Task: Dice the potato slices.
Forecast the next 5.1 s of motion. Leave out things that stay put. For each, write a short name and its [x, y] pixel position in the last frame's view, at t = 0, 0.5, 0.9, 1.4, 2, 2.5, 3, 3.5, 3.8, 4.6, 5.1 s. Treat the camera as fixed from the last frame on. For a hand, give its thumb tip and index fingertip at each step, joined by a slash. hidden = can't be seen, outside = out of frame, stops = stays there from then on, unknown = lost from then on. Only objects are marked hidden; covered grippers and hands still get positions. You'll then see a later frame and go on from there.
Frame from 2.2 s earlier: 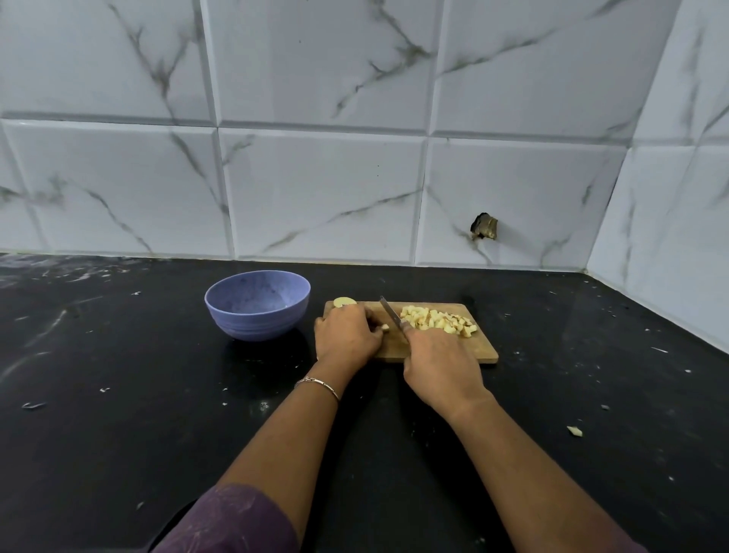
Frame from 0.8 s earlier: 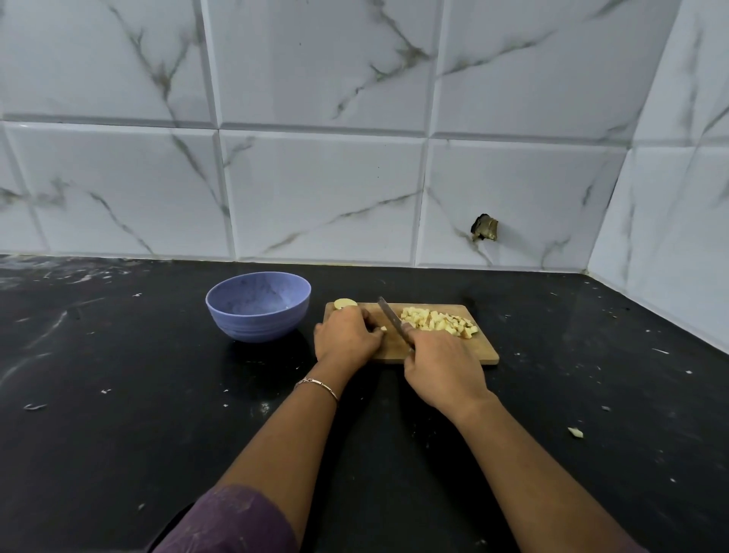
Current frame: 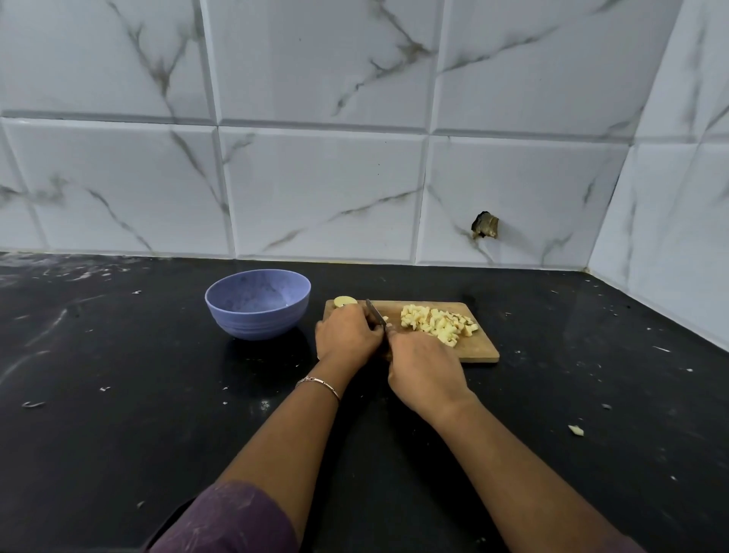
small kitchen knife: [379, 319] [393, 320] [376, 324] [398, 320] [394, 327] [393, 334] [388, 336] [382, 330] [386, 329] [379, 331] [379, 330]
left hand: [379, 320]/[374, 322] [380, 320]/[374, 319] [342, 307]/[345, 298] [350, 316]/[358, 309] [366, 328]/[369, 325] [373, 330]/[374, 324] [373, 329]/[371, 325] [371, 329]/[370, 326] [371, 329]/[367, 328] [371, 329]/[369, 327] [371, 330]/[372, 325]
right hand: [392, 348]/[383, 310] [407, 343]/[394, 303] [386, 344]/[380, 304] [412, 342]/[402, 306] [404, 343]/[404, 308] [408, 355]/[400, 321] [403, 356]/[393, 319] [401, 357]/[385, 316] [408, 359]/[392, 315] [398, 358]/[387, 316] [398, 357]/[382, 315]

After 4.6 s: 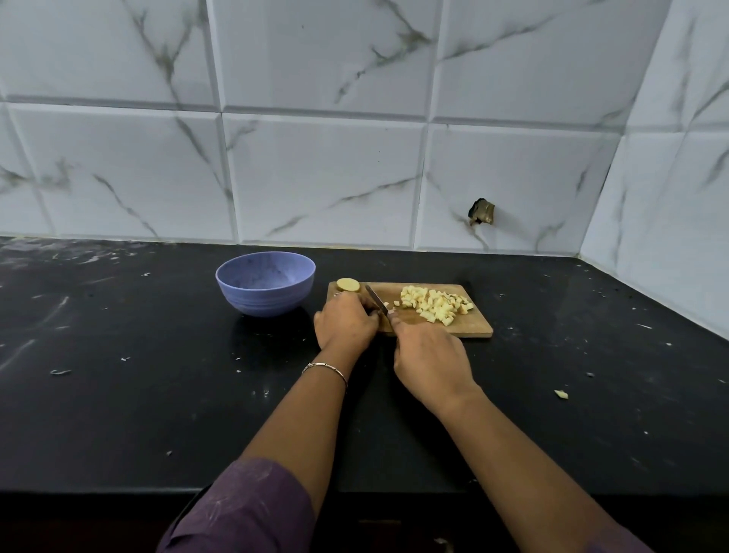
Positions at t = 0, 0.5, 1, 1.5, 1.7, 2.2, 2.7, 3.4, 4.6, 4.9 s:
small kitchen knife: [382, 307] [381, 306] [381, 306] [388, 299] [386, 308] [382, 308] [377, 305] [387, 304] [396, 306] [409, 309]
left hand: [373, 307]/[371, 305] [373, 308]/[374, 303] [373, 307]/[375, 305] [375, 306]/[372, 304] [372, 308]/[372, 306] [371, 308]/[372, 305] [371, 307]/[371, 307] [382, 307]/[379, 303] [361, 301]/[360, 289] [388, 306]/[397, 286]
right hand: [399, 331]/[388, 293] [399, 331]/[384, 292] [403, 331]/[383, 293] [407, 326]/[395, 288] [401, 329]/[391, 291] [397, 329]/[387, 291] [397, 332]/[383, 294] [405, 329]/[393, 295] [415, 329]/[403, 297] [423, 323]/[413, 295]

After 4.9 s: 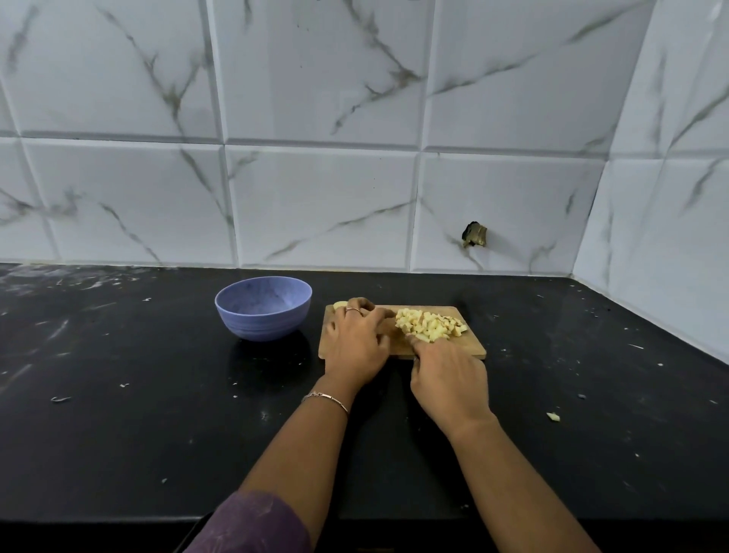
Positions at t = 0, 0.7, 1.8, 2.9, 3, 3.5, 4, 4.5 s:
small kitchen knife: [402, 333] [401, 325] [368, 292] [380, 308] [381, 316] [383, 336] stops
round potato slice: [341, 304] [341, 304] [350, 307] [370, 337] stops
left hand: [382, 329]/[390, 310] [383, 331]/[382, 295] [347, 314]/[341, 303] [375, 338]/[366, 314] [374, 342]/[365, 319] [369, 344]/[359, 331] [365, 342]/[363, 334] [364, 339]/[362, 330]
right hand: [416, 347]/[406, 319] [421, 349]/[412, 317] [391, 320]/[386, 282] [395, 337]/[394, 296] [397, 345]/[392, 306] [395, 355]/[393, 328] [394, 355]/[391, 338] [391, 359]/[385, 342]

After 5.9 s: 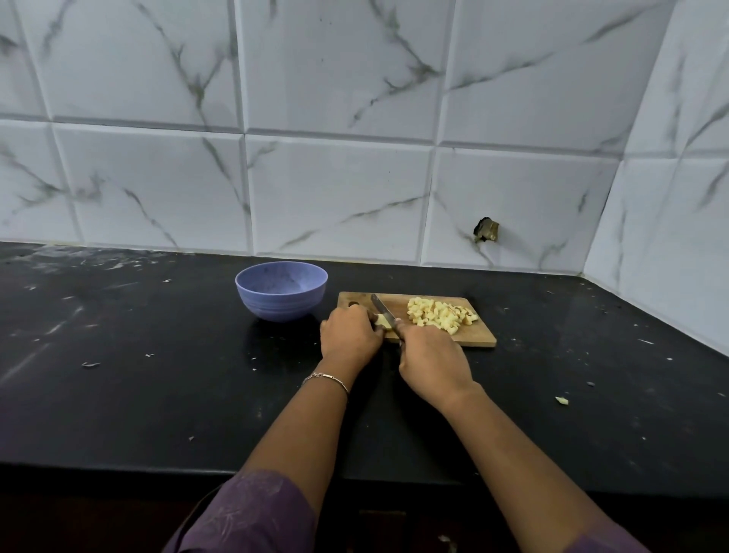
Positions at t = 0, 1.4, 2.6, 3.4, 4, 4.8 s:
left hand: [379, 322]/[375, 316] [378, 323]/[373, 318] [377, 321]/[373, 317] [377, 321]/[373, 318] [379, 318]/[373, 318] [369, 322]/[360, 308]
right hand: [404, 339]/[392, 308] [404, 343]/[391, 308] [408, 340]/[406, 299] [403, 350]/[393, 305] [397, 340]/[385, 310] [400, 338]/[401, 297]

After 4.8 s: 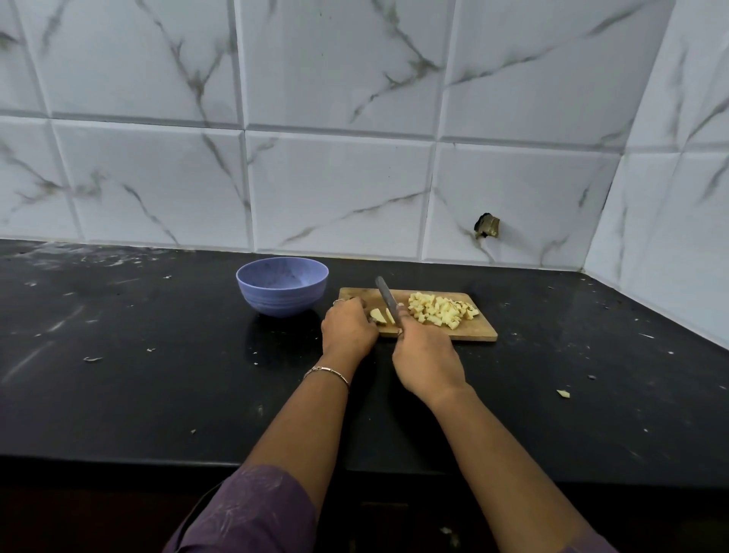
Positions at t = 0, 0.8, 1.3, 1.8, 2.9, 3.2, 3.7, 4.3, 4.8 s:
small kitchen knife: [391, 303] [376, 307] [372, 307] [385, 298] [406, 259] [406, 255] [406, 249] [414, 255] [413, 290]
round potato slice: [379, 316] [389, 315] [391, 316] [379, 315] [397, 314] [398, 312] [379, 294] stops
left hand: [370, 317]/[361, 303] [371, 315]/[370, 313] [373, 312]/[367, 318] [387, 320]/[371, 317] [414, 322]/[396, 309] [403, 316]/[391, 305] [381, 295]/[373, 282] [408, 308]/[408, 305] [399, 311]/[395, 310]
right hand: [401, 332]/[402, 291] [394, 339]/[384, 300] [390, 336]/[379, 308] [394, 321]/[393, 290] [416, 278]/[413, 258] [417, 276]/[415, 256] [417, 270]/[415, 250] [425, 275]/[423, 255] [427, 307]/[422, 288]

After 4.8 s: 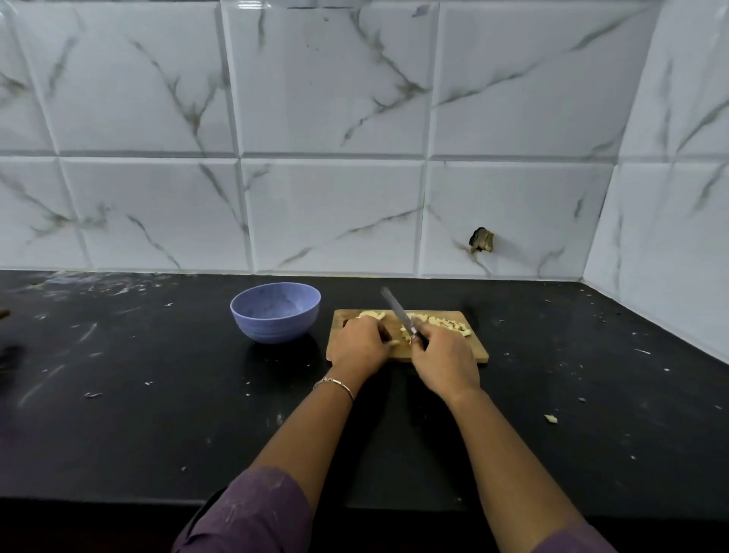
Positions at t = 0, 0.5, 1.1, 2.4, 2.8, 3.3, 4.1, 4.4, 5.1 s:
small kitchen knife: [402, 315] [409, 347] [406, 354] [398, 356] [404, 355] [395, 355] [405, 354] stops
right hand: [415, 332]/[411, 313] [425, 369]/[421, 341] [420, 376]/[418, 364] [411, 383]/[407, 366] [416, 380]/[411, 360] [410, 377]/[407, 348] [418, 378]/[415, 353] [422, 370]/[417, 352] [423, 382]/[416, 358]

